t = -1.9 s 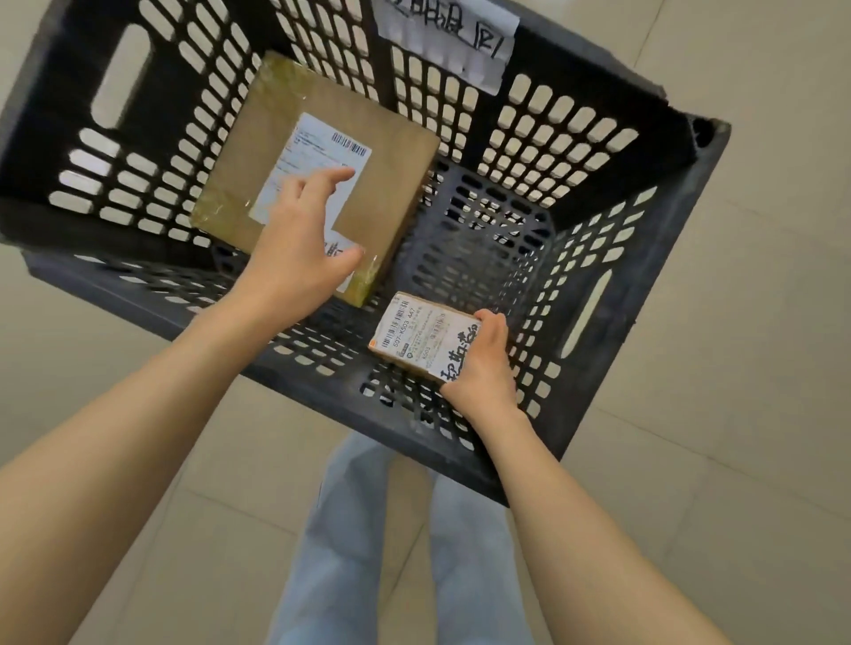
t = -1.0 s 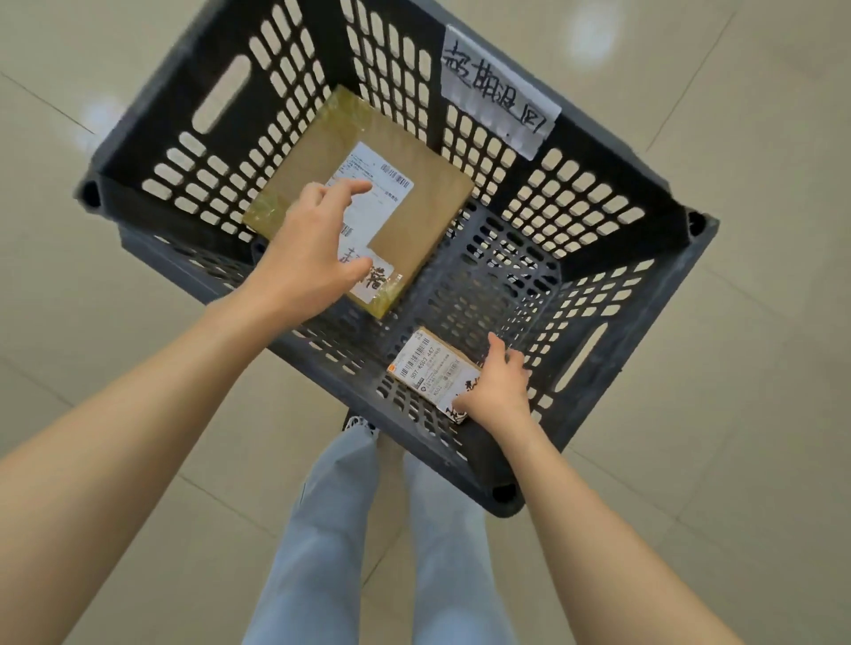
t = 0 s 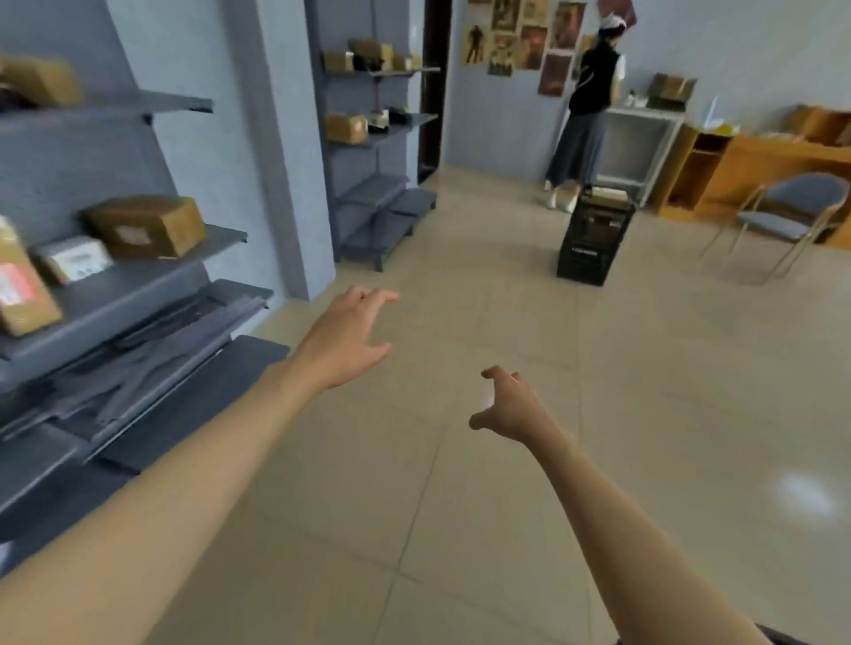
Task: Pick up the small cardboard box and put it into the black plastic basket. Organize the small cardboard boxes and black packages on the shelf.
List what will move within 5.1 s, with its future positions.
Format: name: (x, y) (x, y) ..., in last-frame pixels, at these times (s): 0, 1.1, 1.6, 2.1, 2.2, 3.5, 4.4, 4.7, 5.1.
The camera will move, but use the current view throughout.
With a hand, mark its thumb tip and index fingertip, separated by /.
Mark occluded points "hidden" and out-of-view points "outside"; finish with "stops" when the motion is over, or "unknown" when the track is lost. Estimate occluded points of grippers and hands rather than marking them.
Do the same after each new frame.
left hand: (392, 340)/(397, 290) outside outside outside outside outside outside outside outside
right hand: (467, 424)/(484, 372) outside outside outside outside outside outside outside outside

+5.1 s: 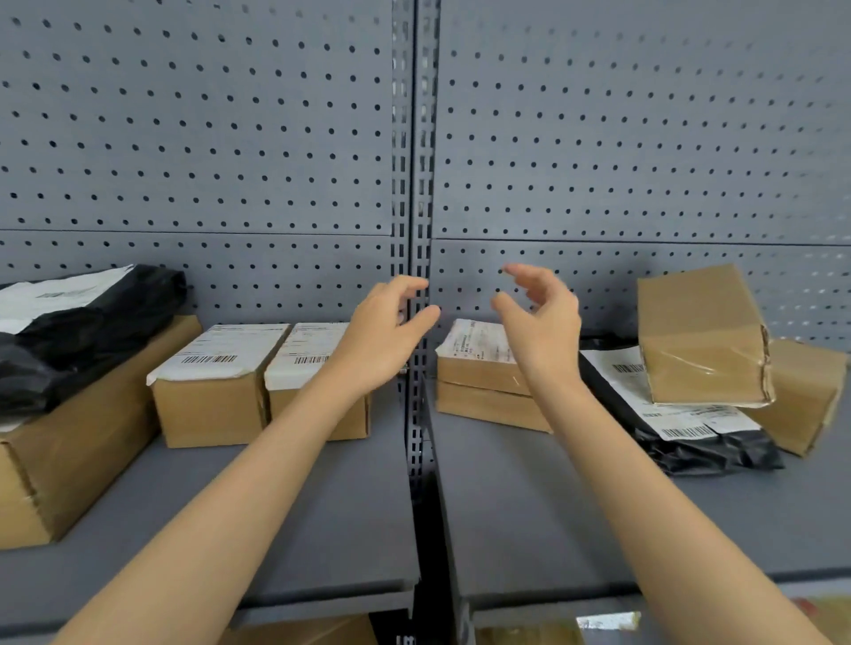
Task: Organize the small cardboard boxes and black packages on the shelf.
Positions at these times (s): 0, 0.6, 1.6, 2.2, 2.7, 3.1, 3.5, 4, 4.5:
small taped cardboard box with white label: (485, 372) (513, 310) (435, 357) (409, 371) stops
small cardboard box with white label and handwritten side sticker: (702, 335) (702, 335) (702, 335) (702, 335) (719, 338) (713, 319) (683, 256) (598, 253) (561, 342)
left hand: (436, 302)/(428, 274) (481, 322)/(469, 269) (432, 335)/(425, 319) (590, 302)/(572, 253) (806, 325)/(760, 274) (762, 329)/(731, 271) (749, 304)/(615, 206) (593, 261)/(598, 238) (577, 319)/(521, 284)
right hand: (499, 293)/(504, 262) (554, 346)/(585, 286) (458, 421)/(469, 364) (621, 323)/(615, 299) (778, 367)/(760, 376) (768, 350)/(750, 332) (733, 346)/(743, 258) (670, 352)/(730, 223) (599, 400)/(598, 319)

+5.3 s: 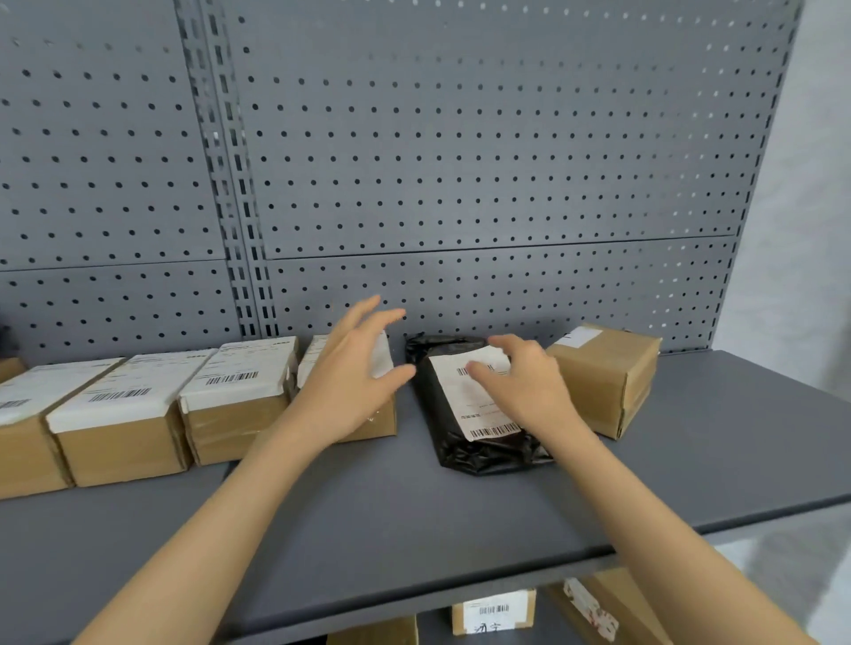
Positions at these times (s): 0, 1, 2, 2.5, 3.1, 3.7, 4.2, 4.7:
black plastic package with white shipping label: (475, 403) (472, 357) (451, 409) stops
small cardboard box with wraparound white label: (608, 378) (608, 378) (627, 372) (711, 382) (716, 338) (688, 338) (640, 360) (611, 356)
left hand: (414, 362)/(407, 303) (461, 416)/(429, 326) (579, 381)/(529, 326) (699, 410)/(649, 375) (698, 419)/(722, 367) (689, 396)/(619, 312) (587, 328)/(559, 335) (559, 329)/(544, 338)
right hand: (467, 363)/(486, 336) (525, 370)/(521, 331) (612, 376)/(632, 340) (724, 397)/(734, 348) (705, 384)/(718, 331) (687, 378)/(635, 376) (636, 367)/(592, 410) (587, 368)/(563, 381)

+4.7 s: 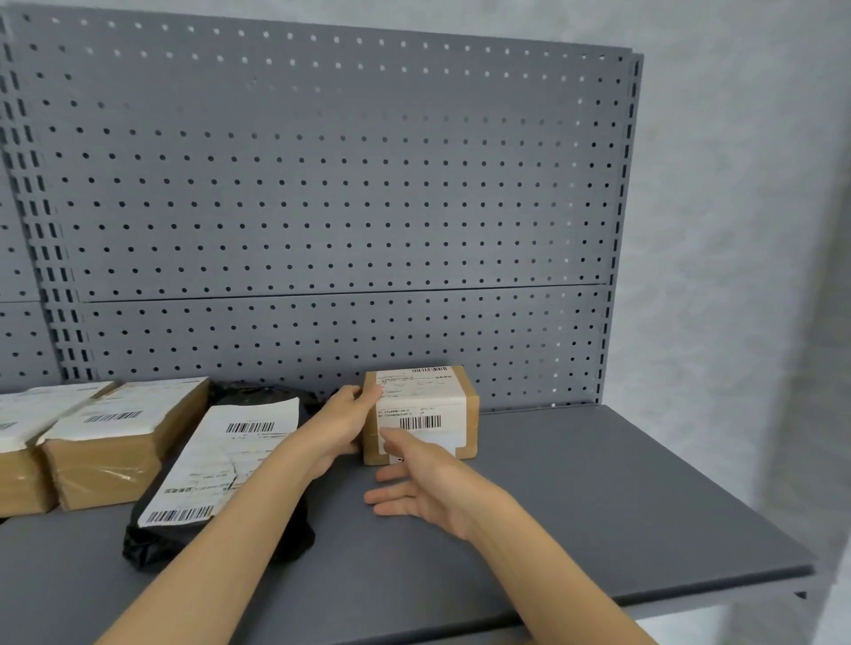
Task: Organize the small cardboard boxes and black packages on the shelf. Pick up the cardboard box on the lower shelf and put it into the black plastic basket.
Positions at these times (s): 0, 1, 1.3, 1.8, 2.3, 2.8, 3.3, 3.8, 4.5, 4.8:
small cardboard box with wraparound white label: (422, 414) (285, 481) hidden hidden hidden hidden hidden hidden hidden hidden
left hand: (380, 382)/(380, 390) outside unknown
right hand: (377, 428)/(378, 439) outside outside outside outside outside outside outside outside outside

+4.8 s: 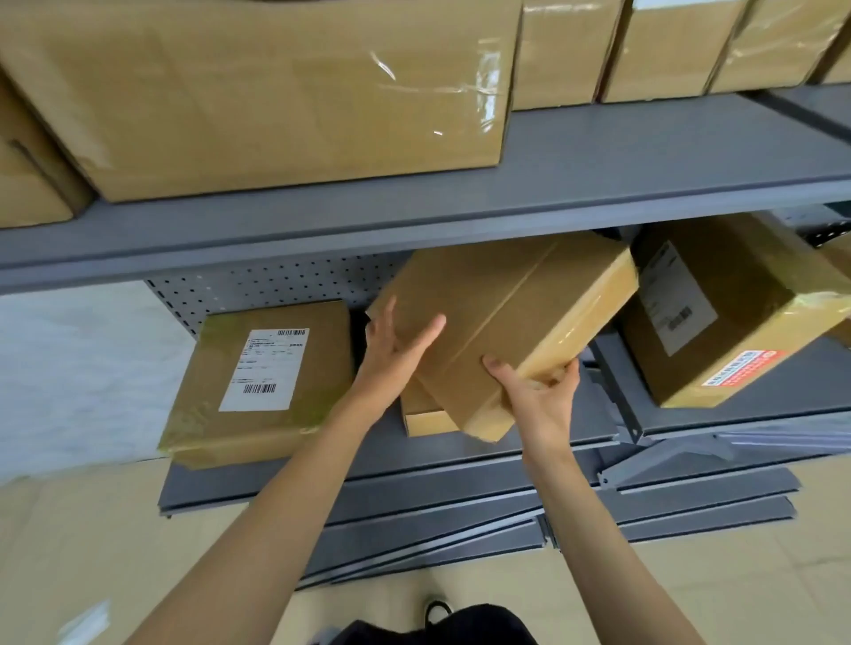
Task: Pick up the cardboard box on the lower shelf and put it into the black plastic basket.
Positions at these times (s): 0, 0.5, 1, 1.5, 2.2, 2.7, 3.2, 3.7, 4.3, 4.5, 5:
flat cardboard box with shipping label and handwritten sticker: (505, 326) (431, 338) (417, 376) (389, 340) (455, 374) (623, 527) hidden hidden hidden hidden hidden
left hand: (445, 313)/(395, 287) (298, 267)/(303, 260) (350, 365)/(307, 338) (308, 341)/(273, 335) (334, 374)/(302, 308) (520, 579)/(520, 441) unknown
right hand: (488, 357)/(561, 345) (471, 415)/(530, 335) (434, 461)/(453, 400) (478, 358)/(559, 338) (514, 474)/(565, 389) outside/(811, 644) unknown

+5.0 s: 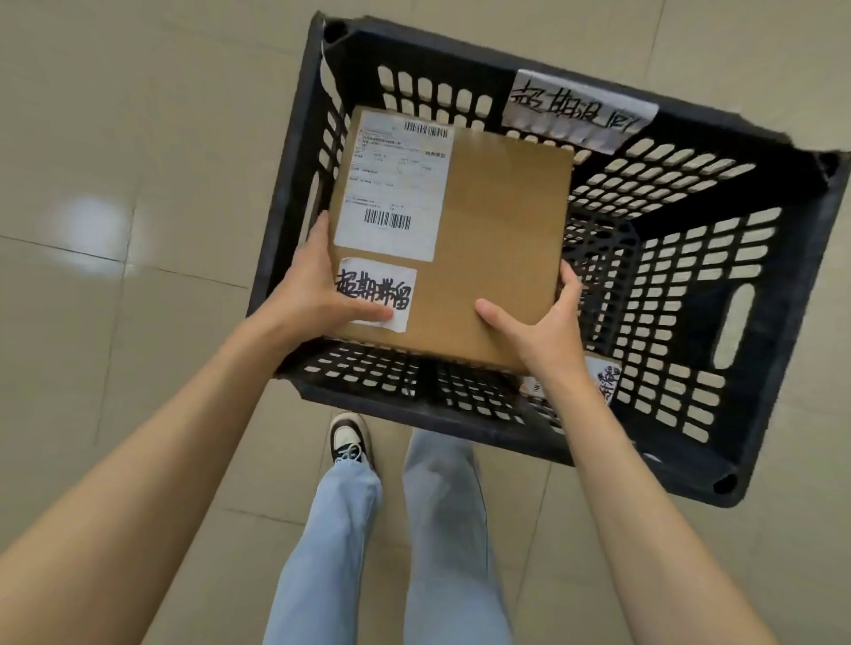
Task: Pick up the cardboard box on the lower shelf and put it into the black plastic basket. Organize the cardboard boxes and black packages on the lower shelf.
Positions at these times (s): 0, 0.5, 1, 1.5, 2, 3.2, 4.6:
flat cardboard box with shipping label and handwritten sticker: (449, 239) (449, 221) (444, 220) (444, 220) hidden hidden hidden
left hand: (394, 313)/(351, 214) (385, 292)/(335, 204) (406, 259)/(356, 185) (112, 407)/outside outside outside outside
right hand: (477, 301)/(561, 257) (455, 292)/(537, 254) (448, 232)/(543, 165) (130, 335)/(157, 211) outside outside outside

